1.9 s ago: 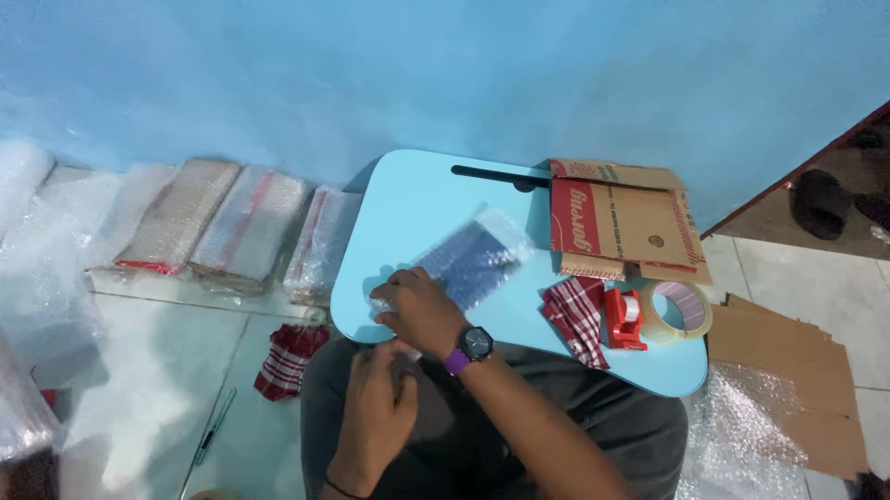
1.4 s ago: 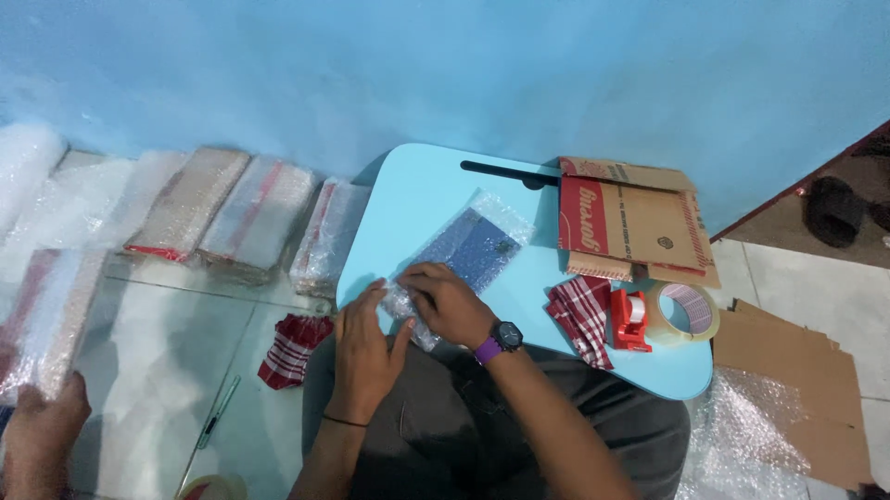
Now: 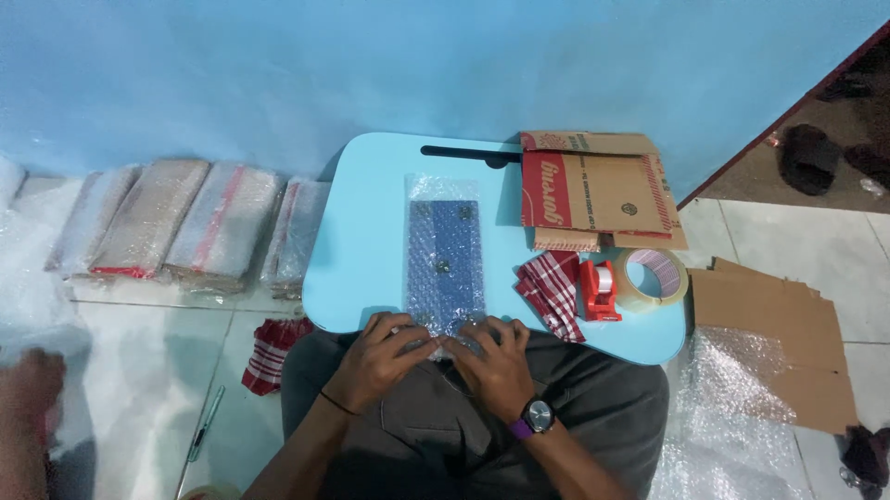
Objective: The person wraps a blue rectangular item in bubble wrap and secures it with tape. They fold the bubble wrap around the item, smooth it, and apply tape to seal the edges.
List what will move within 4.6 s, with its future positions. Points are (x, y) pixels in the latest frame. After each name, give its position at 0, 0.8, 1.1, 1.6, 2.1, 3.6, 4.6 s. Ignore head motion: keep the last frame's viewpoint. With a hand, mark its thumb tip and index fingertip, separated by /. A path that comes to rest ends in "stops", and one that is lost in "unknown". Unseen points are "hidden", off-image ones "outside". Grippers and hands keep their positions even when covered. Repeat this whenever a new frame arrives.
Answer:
blue rectangular item in bubble wrap: (445, 261) (445, 262) (443, 261) (447, 259) (451, 257) (455, 252) (443, 239)
small red tape dispenser: (599, 289) (599, 289) (599, 289) (599, 289) (599, 289) (599, 289) (487, 295)
left hand: (427, 349)/(438, 342) (431, 346)/(442, 332) (431, 337)/(439, 323) (435, 319)/(442, 318) (436, 318)/(440, 315) (471, 369)/(468, 324) (455, 348)/(435, 298)
right hand: (453, 353)/(442, 338) (449, 342)/(445, 330) (448, 334)/(448, 339) (450, 327)/(452, 325) (456, 317)/(459, 319) (479, 299)/(476, 297) (497, 330)/(511, 307)

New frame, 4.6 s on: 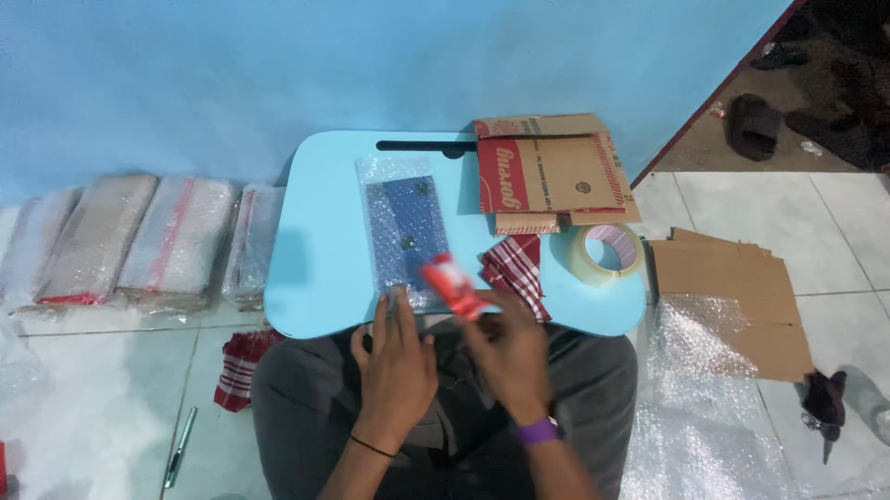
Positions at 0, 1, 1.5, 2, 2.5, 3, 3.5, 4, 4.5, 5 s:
small red tape dispenser: (452, 285) (408, 279) (410, 280) (411, 279) (405, 276) (334, 263) (321, 257) stops
left hand: (427, 340)/(401, 293) (434, 310)/(382, 262) (433, 313)/(385, 260) (437, 307)/(401, 257) (433, 300)/(387, 253) (360, 287)/(315, 237) (416, 317)/(412, 288) (438, 334)/(432, 307) (432, 345)/(434, 340) (423, 343)/(414, 324)
right hand: (464, 318)/(477, 294) (427, 284)/(426, 286) (443, 298)/(446, 310) (439, 298)/(446, 310) (451, 295)/(447, 295) (444, 306)/(461, 262) (464, 295)/(469, 281) (478, 308)/(473, 315) (444, 347)/(449, 314) (452, 336)/(455, 339)

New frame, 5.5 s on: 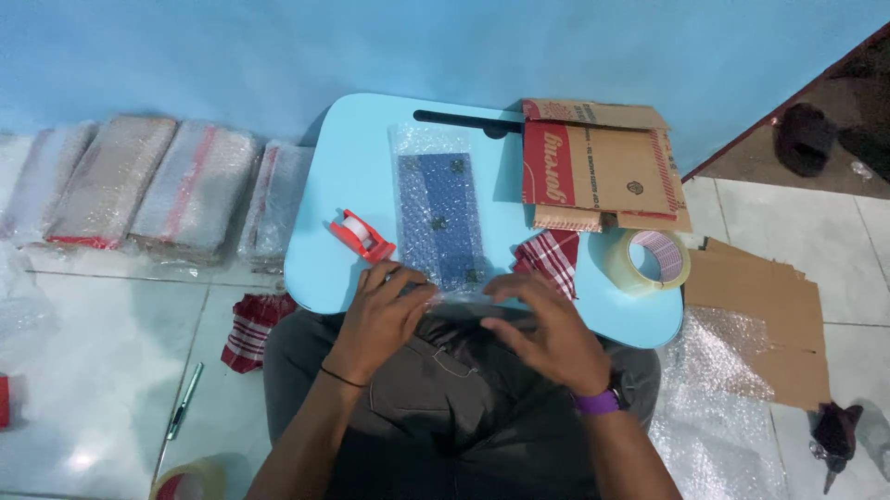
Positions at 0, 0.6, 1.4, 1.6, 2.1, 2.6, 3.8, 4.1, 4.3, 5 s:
left hand: (431, 301)/(435, 294) (432, 295)/(437, 288) (431, 277)/(432, 275) (429, 277)/(430, 273) (430, 277)/(431, 275) (427, 274)/(431, 273) (427, 275)/(431, 274) (427, 273)/(431, 272) (427, 274)/(432, 273) (428, 271)/(438, 268)
right hand: (486, 325)/(491, 299) (454, 300)/(466, 273) (451, 282)/(460, 276) (436, 286)/(449, 280) (437, 282)/(447, 277) (439, 281)/(447, 279) (440, 277)/(446, 275) (441, 285)/(446, 273) (439, 287)/(450, 268) (446, 261)/(436, 255)

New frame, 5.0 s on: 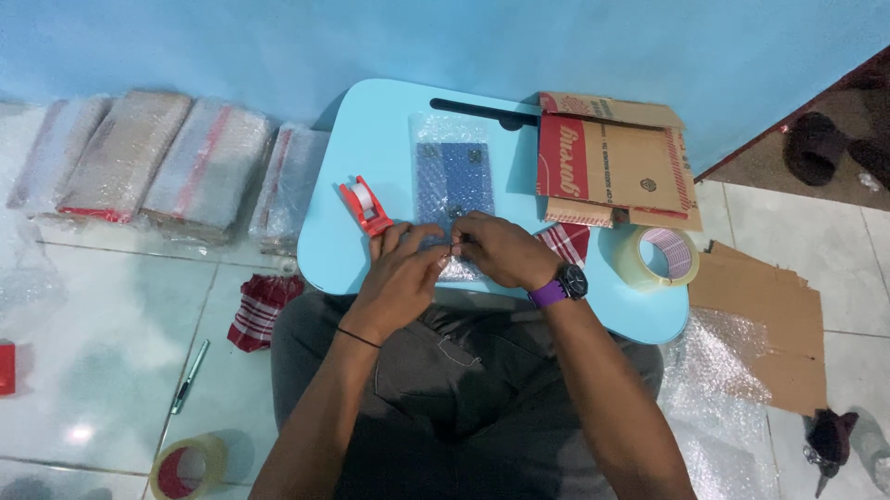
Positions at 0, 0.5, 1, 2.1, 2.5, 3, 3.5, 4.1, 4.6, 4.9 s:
blue rectangular item in bubble wrap: (453, 200) (454, 201) (453, 199) (453, 248) (450, 255) (483, 332) (481, 357) (463, 457) (452, 458) (437, 333)
left hand: (444, 256)/(453, 254) (443, 257)/(443, 243) (436, 265)/(438, 242) (400, 255)/(410, 232) (420, 240)/(390, 212) (465, 319)/(440, 277) (456, 274)/(466, 254) (427, 381)/(453, 378) (424, 379)/(429, 390) (335, 300)/(338, 290)
right hand: (461, 248)/(451, 242) (459, 251)/(454, 240) (454, 274)/(453, 252) (480, 331)/(473, 304) (490, 361)/(488, 316) (462, 281)/(520, 243) (490, 279)/(502, 256) (494, 391)/(472, 385) (476, 377)/(488, 343) (516, 394)/(545, 348)

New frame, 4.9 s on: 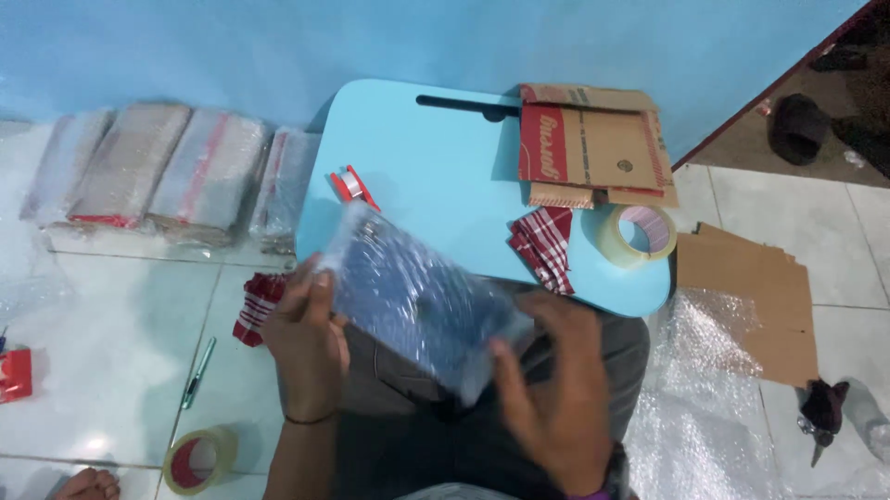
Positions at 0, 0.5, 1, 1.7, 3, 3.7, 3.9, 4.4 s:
blue rectangular item in bubble wrap: (421, 301) (434, 252) (435, 233) (448, 225) (452, 222) (445, 217) stops
left hand: (329, 279)/(331, 272) (380, 275)/(339, 267) (407, 322)/(373, 281) (445, 302)/(472, 261) (444, 294)/(455, 288) (451, 270)/(447, 256) (440, 262)/(440, 245) (466, 311)/(474, 280)
right hand: (491, 346)/(516, 304) (410, 305)/(398, 276) (464, 265)/(439, 253) (475, 300)/(474, 276) (470, 295)/(454, 286) (472, 272)/(472, 270) (471, 267)/(469, 265) (472, 261)/(470, 265)

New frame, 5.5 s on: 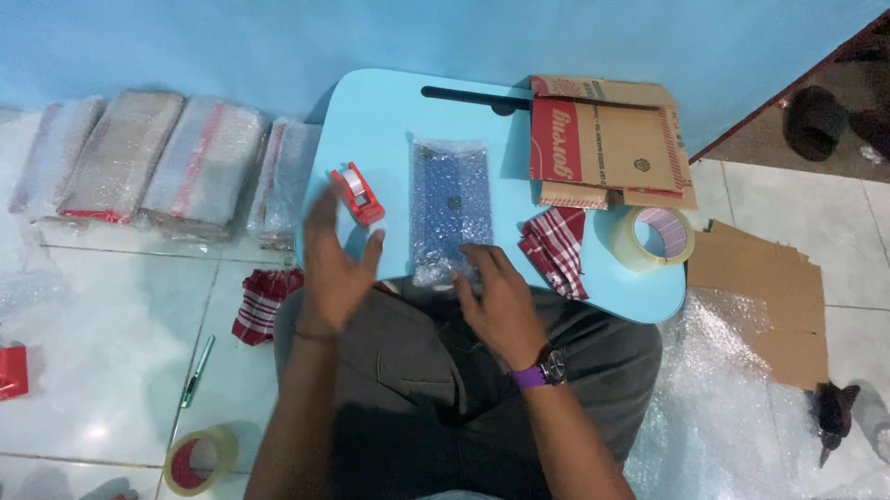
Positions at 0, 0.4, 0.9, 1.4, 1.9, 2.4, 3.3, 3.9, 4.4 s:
small red tape dispenser: (357, 194) (357, 194) (357, 194) (345, 200) (437, 224) (467, 230) (453, 226) stops
left hand: (384, 238)/(346, 182) (407, 228)/(345, 161) (475, 314)/(479, 282) (476, 330)/(477, 285) (469, 308)/(476, 265) (465, 291)/(451, 241) (453, 237)/(456, 211) stops
right hand: (459, 273)/(459, 248) (475, 279)/(467, 248) (475, 230)/(473, 204) (357, 222)/(380, 206) (460, 242)/(470, 216) (484, 249)/(487, 227) (493, 212)/(497, 227) (491, 231)/(497, 246) (491, 237)/(495, 245)

